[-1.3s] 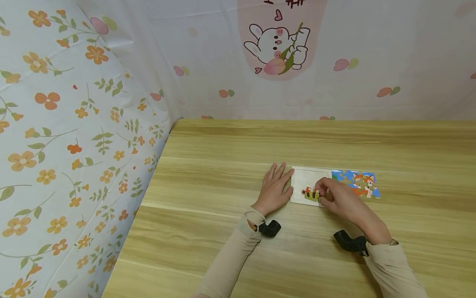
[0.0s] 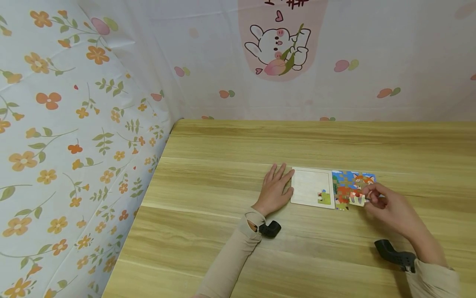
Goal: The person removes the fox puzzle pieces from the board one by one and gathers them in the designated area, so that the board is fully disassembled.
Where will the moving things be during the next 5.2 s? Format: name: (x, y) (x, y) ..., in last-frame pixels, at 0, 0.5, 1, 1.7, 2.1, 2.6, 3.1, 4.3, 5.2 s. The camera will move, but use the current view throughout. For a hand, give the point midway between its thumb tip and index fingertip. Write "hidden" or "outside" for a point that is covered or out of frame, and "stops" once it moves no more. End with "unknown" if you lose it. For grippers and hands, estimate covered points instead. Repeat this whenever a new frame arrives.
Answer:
right hand: (368, 201) (372, 204) (370, 206) (369, 207) (369, 206) (371, 203) (332, 201) (327, 199) (328, 199)

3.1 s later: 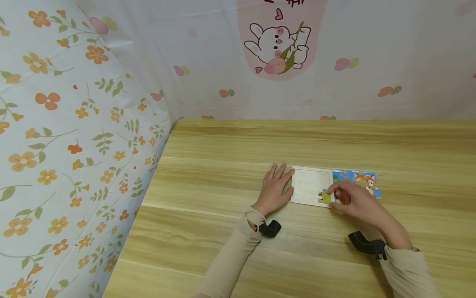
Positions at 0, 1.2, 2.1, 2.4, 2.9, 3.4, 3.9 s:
green corner puzzle piece: (325, 197) (327, 196) (326, 197) (328, 196) (355, 196) (380, 203) (381, 207)
right hand: (333, 201) (327, 199) (329, 198) (332, 197) (358, 199) (385, 203) (386, 208)

